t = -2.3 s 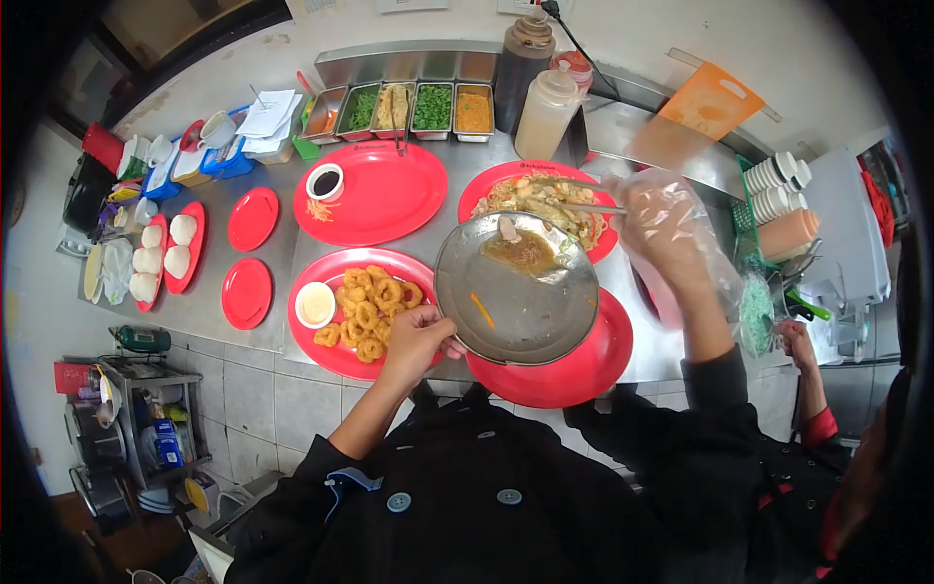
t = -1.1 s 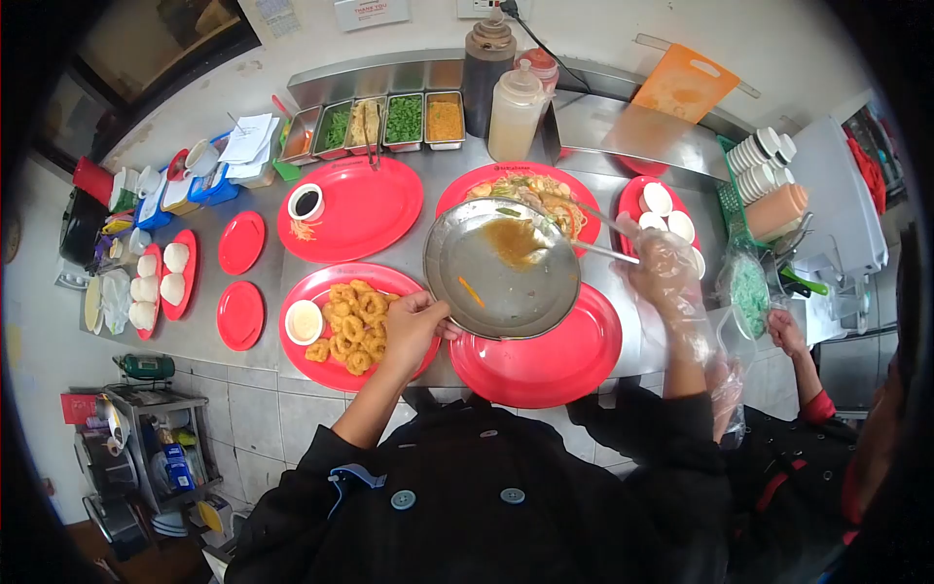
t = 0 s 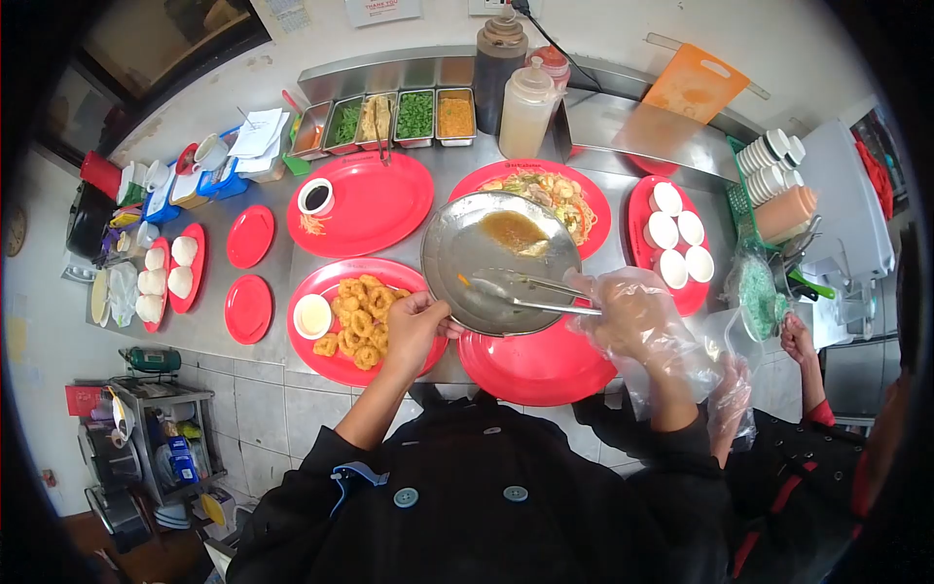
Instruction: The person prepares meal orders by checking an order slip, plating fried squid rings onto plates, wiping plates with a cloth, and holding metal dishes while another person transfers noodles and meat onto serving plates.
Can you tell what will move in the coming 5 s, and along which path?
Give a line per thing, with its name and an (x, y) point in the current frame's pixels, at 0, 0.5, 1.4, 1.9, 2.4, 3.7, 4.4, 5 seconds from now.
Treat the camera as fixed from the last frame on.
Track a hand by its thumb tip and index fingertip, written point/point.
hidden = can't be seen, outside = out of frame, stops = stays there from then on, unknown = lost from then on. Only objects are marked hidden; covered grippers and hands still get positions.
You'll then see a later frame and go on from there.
round metal dish: (501, 264) (493, 262) (482, 269) (405, 264) (391, 265) (398, 266) (475, 260) (503, 240)
metal tongs: (537, 295) (580, 244) (611, 219) (559, 257) (543, 248) (541, 217) (612, 195) (569, 230)
left hand: (444, 303)/(451, 308) (437, 302)/(444, 307) (425, 311)/(429, 318) (350, 324)/(357, 329) (337, 326)/(345, 330) (344, 327)/(353, 329) (407, 306)/(412, 312) (436, 264)/(442, 273)
right hand: (584, 322)/(581, 279) (612, 275)/(623, 221) (638, 256)/(651, 220) (616, 275)/(612, 245) (581, 265)/(573, 232) (584, 213)/(588, 212) (651, 209)/(647, 198) (598, 270)/(613, 225)

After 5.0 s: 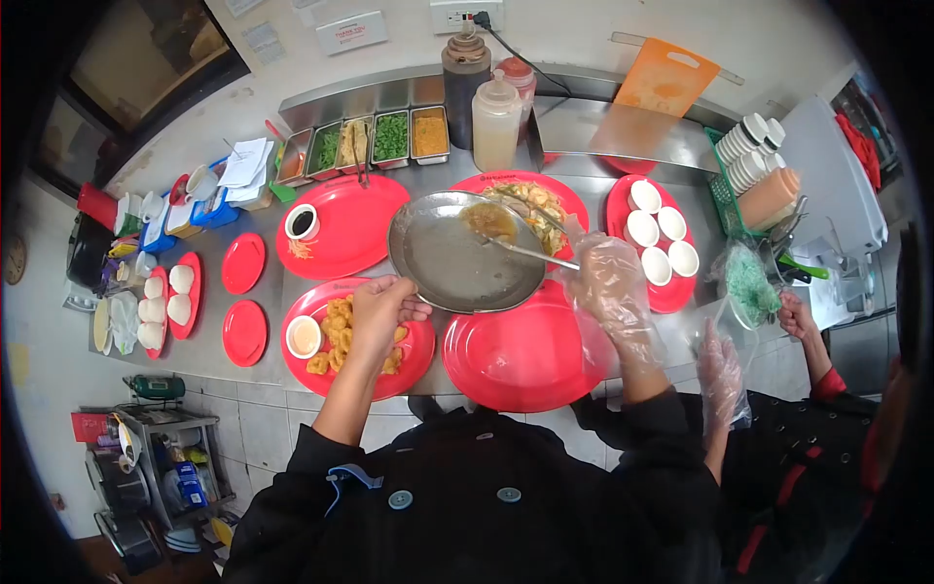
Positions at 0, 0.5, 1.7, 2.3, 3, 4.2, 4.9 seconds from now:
round metal dish: (467, 251) (460, 251) (427, 254) outside outside stops
metal tongs: (537, 237) (540, 226) (560, 393) outside outside outside outside
left hand: (410, 279)/(416, 288) (399, 273)/(404, 282) (367, 248)/(371, 257) outside outside stops
right hand: (569, 273)/(580, 227) (564, 269)/(584, 223) (541, 442)/(539, 412) outside outside outside outside

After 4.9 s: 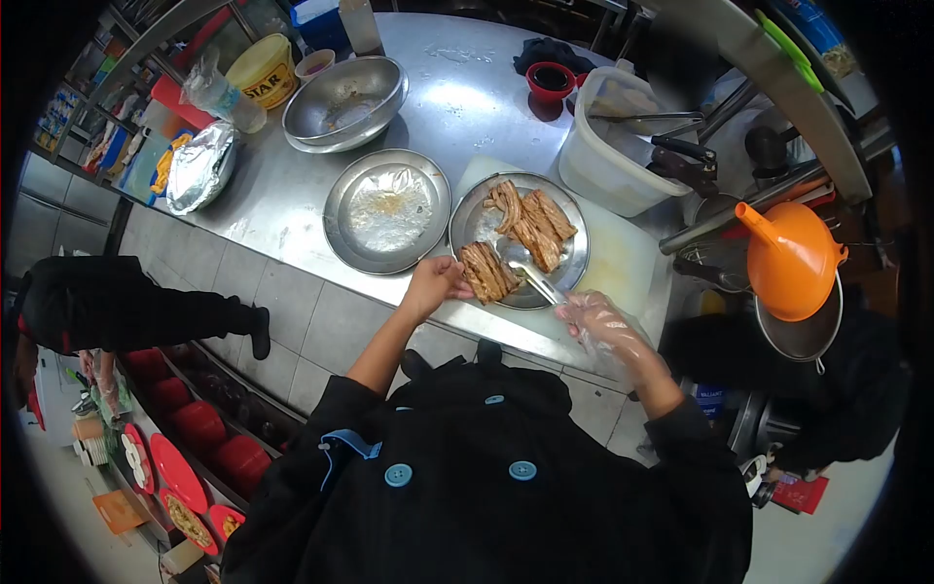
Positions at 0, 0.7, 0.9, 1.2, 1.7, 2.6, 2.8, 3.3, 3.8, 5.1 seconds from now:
metal tongs: (546, 288) (602, 288) (606, 292) (502, 242) (202, 442) (191, 580) (211, 579) (212, 582) outside outside
round metal dish: (518, 239) (526, 247) (526, 247) (391, 249) (201, 460) outside outside outside outside outside
sliced grilled pork slab: (487, 272) (517, 283) (530, 281) (435, 274) (220, 454) (215, 582) (236, 575) (244, 579) outside outside
sliced grilled pork slab: (534, 244) (534, 243) (542, 240) (403, 228) (190, 450) outside outside outside outside outside
sliced grilled pork slab: (550, 215) (540, 215) (531, 214) (364, 210) (176, 464) outside outside outside outside outside
curved grilled pork piece: (506, 204) (496, 221) (492, 230) (351, 261) (204, 480) outside outside outside outside outside
left hand: (460, 264)/(465, 273) (463, 254)/(464, 258) (465, 268)/(465, 271) (360, 326)/(358, 325) (242, 496)/(242, 499) outside outside outside outside outside
right hand: (561, 312)/(563, 304) (637, 329)/(643, 294) (653, 342)/(653, 325) (570, 274)/(572, 236) (196, 432)/(202, 413) (166, 572)/(173, 568) (188, 573)/(193, 570) (191, 573)/(195, 578) (182, 576)/outside (209, 583)/outside

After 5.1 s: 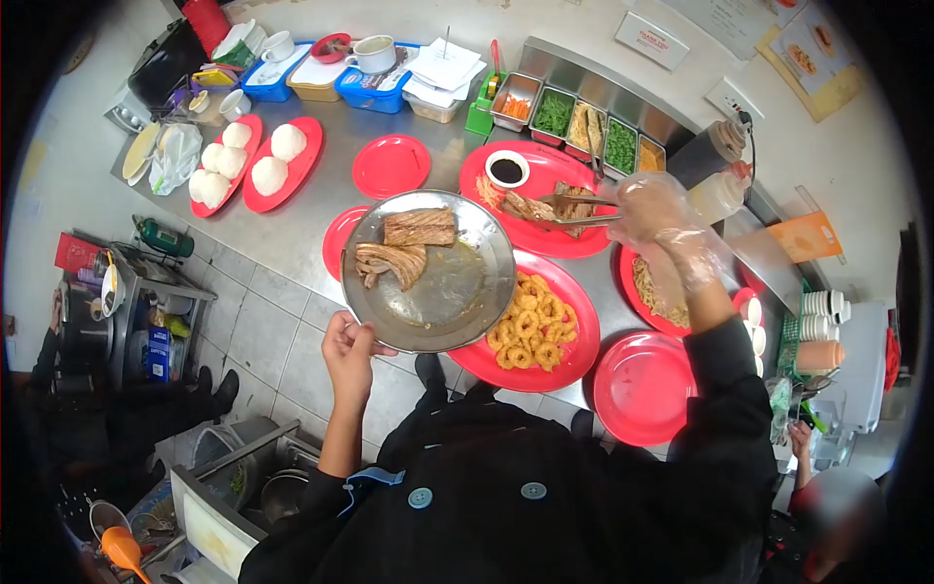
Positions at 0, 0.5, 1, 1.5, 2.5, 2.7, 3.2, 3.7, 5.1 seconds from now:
metal tongs: (572, 210) (553, 246) (594, 230) (597, 169) (590, 186) (592, 200) (576, 214) (531, 260) (579, 195)
round metal dish: (428, 272) (478, 285) (482, 281) (458, 284) (461, 283) (458, 278) (449, 275) (503, 273) (444, 273)
sliced grilled pork slab: (419, 226) (481, 239) (509, 215) (552, 161) (548, 171) stops
curved grilled pork piece: (391, 263) (444, 263) (451, 261) (424, 268) (429, 267) (425, 263) (414, 261) (470, 254) (543, 195)
left hand: (366, 323)/(366, 318) (402, 321)/(399, 317) (412, 316)/(408, 313) (389, 327)/(388, 324) (393, 323)/(391, 320) (391, 317)/(391, 314) (381, 319)/(380, 315) (440, 311)/(439, 305) (385, 324)/(386, 316)
right hand: (624, 229)/(618, 203) (618, 271)/(603, 216) (641, 268)/(636, 222) (628, 198)/(624, 168) (637, 204)/(632, 189) (631, 204)/(628, 191) (621, 226)/(628, 207) (588, 291)/(579, 239) (632, 210)/(627, 195)

